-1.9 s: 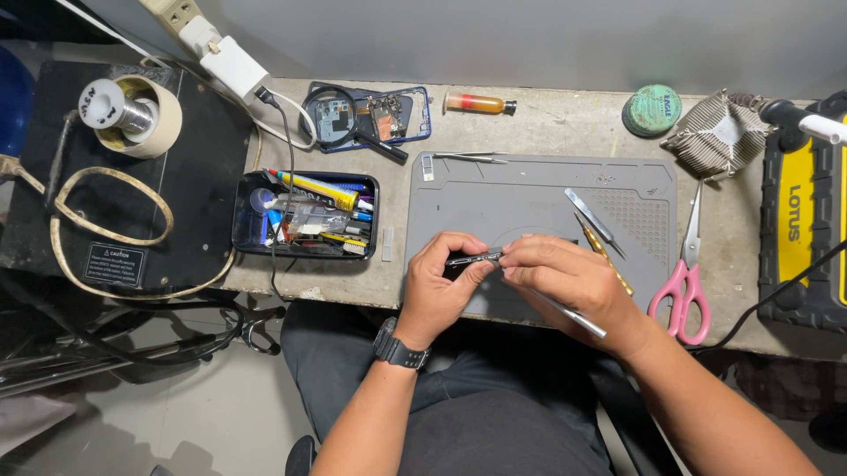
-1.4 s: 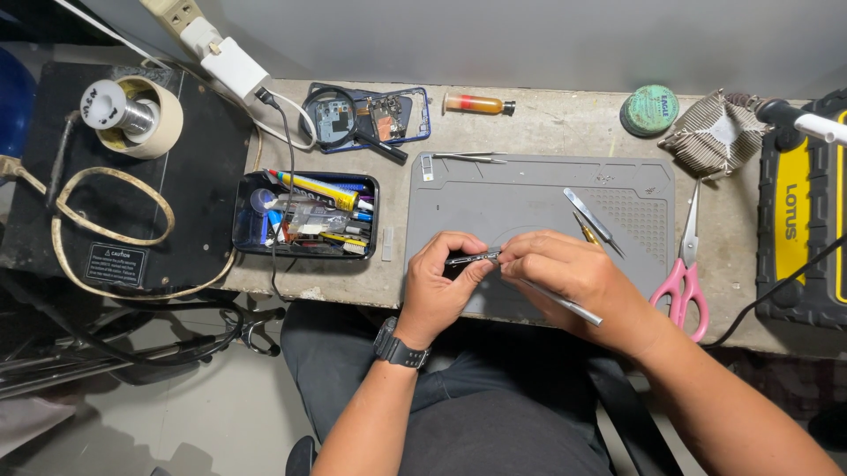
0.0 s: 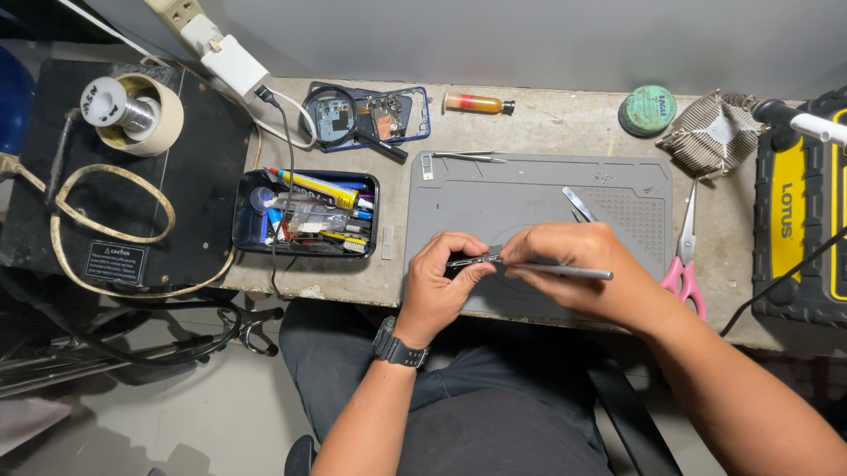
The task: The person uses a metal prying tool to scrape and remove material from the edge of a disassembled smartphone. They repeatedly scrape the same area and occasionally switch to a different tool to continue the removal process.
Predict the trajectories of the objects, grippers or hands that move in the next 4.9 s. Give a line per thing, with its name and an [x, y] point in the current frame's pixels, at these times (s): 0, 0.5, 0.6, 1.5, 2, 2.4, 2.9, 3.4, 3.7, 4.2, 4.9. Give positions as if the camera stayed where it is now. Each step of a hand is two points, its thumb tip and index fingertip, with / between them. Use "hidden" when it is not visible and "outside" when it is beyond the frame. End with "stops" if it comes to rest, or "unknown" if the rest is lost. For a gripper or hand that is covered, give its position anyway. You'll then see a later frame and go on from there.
silver craft knife: [555, 268] [553, 287] [553, 293] [550, 314] [545, 280] [547, 285] [550, 313] [544, 303] [547, 303] [551, 299] [552, 294]
left hand: [496, 263]/[476, 257] [495, 260]/[476, 254] [494, 259]/[477, 250] [490, 250]/[483, 241] stops

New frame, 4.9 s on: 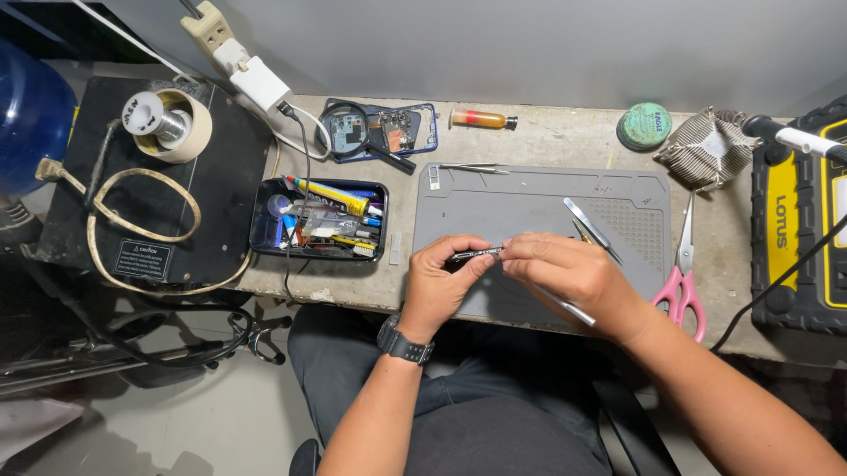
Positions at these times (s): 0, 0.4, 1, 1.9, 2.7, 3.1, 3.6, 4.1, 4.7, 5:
silver craft knife: [553, 296] [553, 296] [554, 299] [555, 297] [546, 285] [550, 294] [553, 311] [552, 297] [551, 279] [551, 276]

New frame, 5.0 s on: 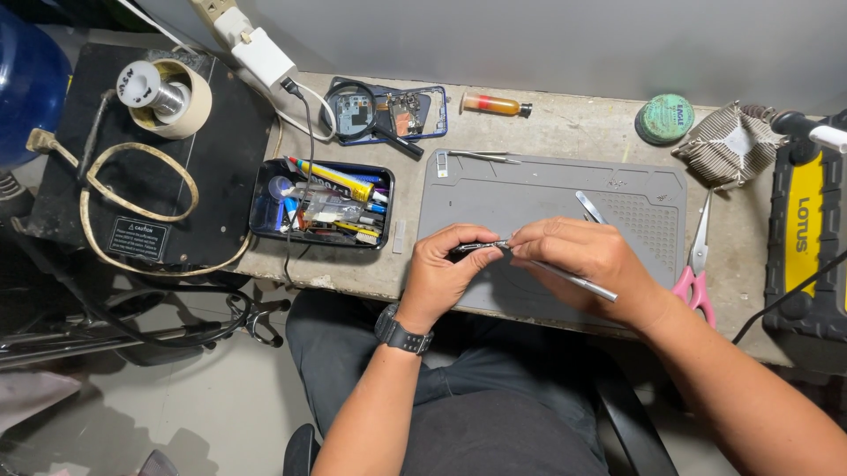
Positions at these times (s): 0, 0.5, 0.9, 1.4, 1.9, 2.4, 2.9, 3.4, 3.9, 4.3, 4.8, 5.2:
black disassembled smartphone: [508, 243] [509, 245] [511, 244] [519, 245] [529, 256] [531, 259] stops
silver craft knife: [561, 274] [561, 272] [566, 270] [586, 244] [593, 205] [595, 208] [590, 205] [596, 194] [579, 181] [596, 180] [578, 179] [588, 190]
left hand: [502, 251]/[495, 237] [502, 251]/[495, 237] [502, 251]/[494, 235] [504, 256]/[495, 242] [513, 277]/[505, 267] [516, 279]/[508, 270] [516, 283]/[508, 272] [515, 281]/[507, 272] [519, 290]/[511, 272] stops
right hand: [519, 255]/[522, 267] [517, 254]/[521, 264] [519, 255]/[523, 261] [538, 241]/[543, 237] [568, 193]/[560, 193] [562, 200]/[568, 197] [554, 205]/[561, 199] [560, 206]/[564, 198] [554, 204]/[553, 195] [567, 199]/[565, 190] [553, 205]/[551, 196] [563, 209]/[556, 194]

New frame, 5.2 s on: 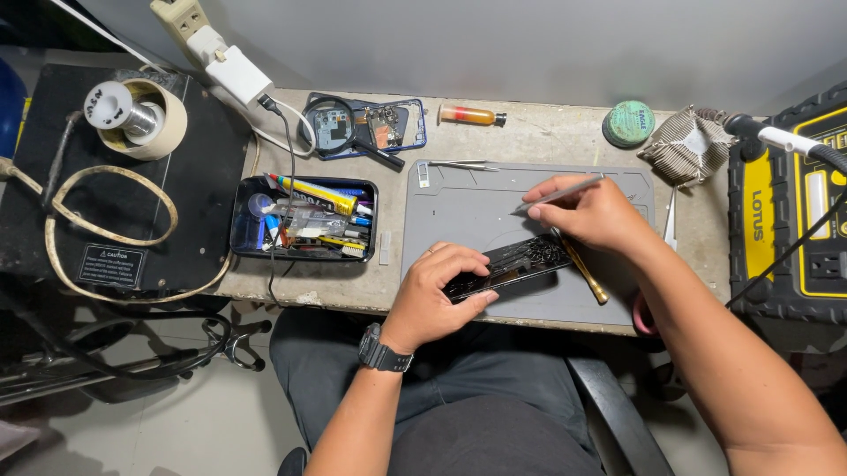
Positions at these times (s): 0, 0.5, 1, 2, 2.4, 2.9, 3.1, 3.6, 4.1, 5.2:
black disassembled smartphone: [511, 264] [503, 258] [492, 257] [495, 253] [497, 252] [496, 252] [497, 251] [497, 253] [498, 253] [490, 244]
silver craft knife: [557, 194] [557, 204] [571, 208] [557, 242] [557, 241] [556, 241] [557, 241] [561, 253] [562, 254] [530, 282]
left hand: [495, 292]/[485, 276] [485, 268]/[479, 260] [476, 262]/[474, 254] [484, 211]/[493, 207] [489, 218]/[494, 218] [491, 216]/[494, 218] [490, 214]/[492, 218] [485, 211]/[487, 214] [480, 197]/[485, 199] [470, 250]/[461, 238]
right hand: [534, 214]/[527, 200] [533, 215]/[525, 198] [539, 220]/[533, 201] [528, 232]/[529, 221] [526, 230]/[528, 221] [525, 231]/[526, 221] [525, 231]/[527, 223] [530, 240]/[532, 228] [530, 239]/[533, 228] [495, 263]/[494, 261]

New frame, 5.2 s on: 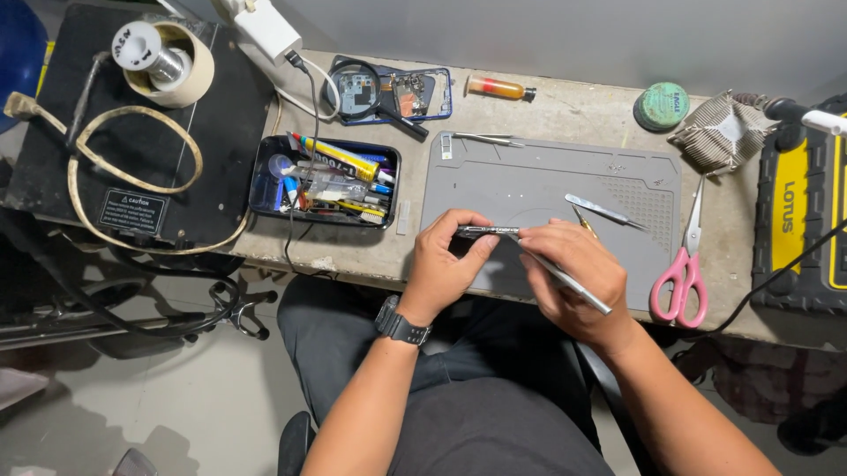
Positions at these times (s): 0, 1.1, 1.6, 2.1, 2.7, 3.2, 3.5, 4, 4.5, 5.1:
silver craft knife: [560, 274] [540, 275] [537, 275] [545, 243] [558, 251] [560, 254] [559, 254] [558, 254] [743, 183] [641, 188]
right hand: [524, 252]/[523, 250] [520, 248]/[513, 248] [521, 250]/[513, 248] [524, 244]/[518, 239] [524, 252]/[519, 249] [523, 251]/[517, 252] [523, 250]/[518, 251] [523, 251]/[518, 248] [638, 202]/[640, 182] [615, 212]/[625, 206]

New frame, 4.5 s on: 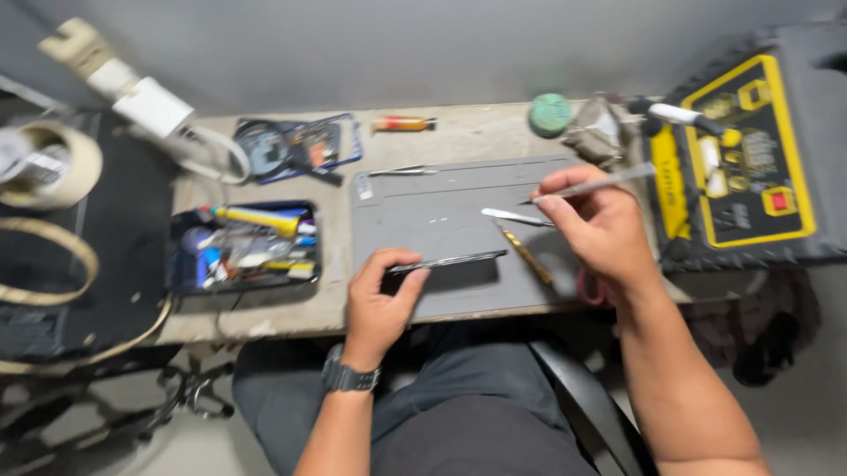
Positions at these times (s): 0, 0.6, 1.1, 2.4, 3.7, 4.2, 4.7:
black disassembled smartphone: [449, 262] [446, 264] [438, 265] [430, 262] stops
silver craft knife: [589, 185] [533, 194] [542, 204] [444, 244] stops
wide silver tweezers: [517, 218] [517, 218] [517, 218] [481, 230] [460, 254] [459, 255] [446, 241]
right hand: [544, 203]/[542, 185] [534, 213]/[542, 206] [541, 217]/[545, 211] [473, 239]/[476, 227] [437, 262]/[442, 256] [436, 260]/[441, 256] [435, 253]/[432, 249]

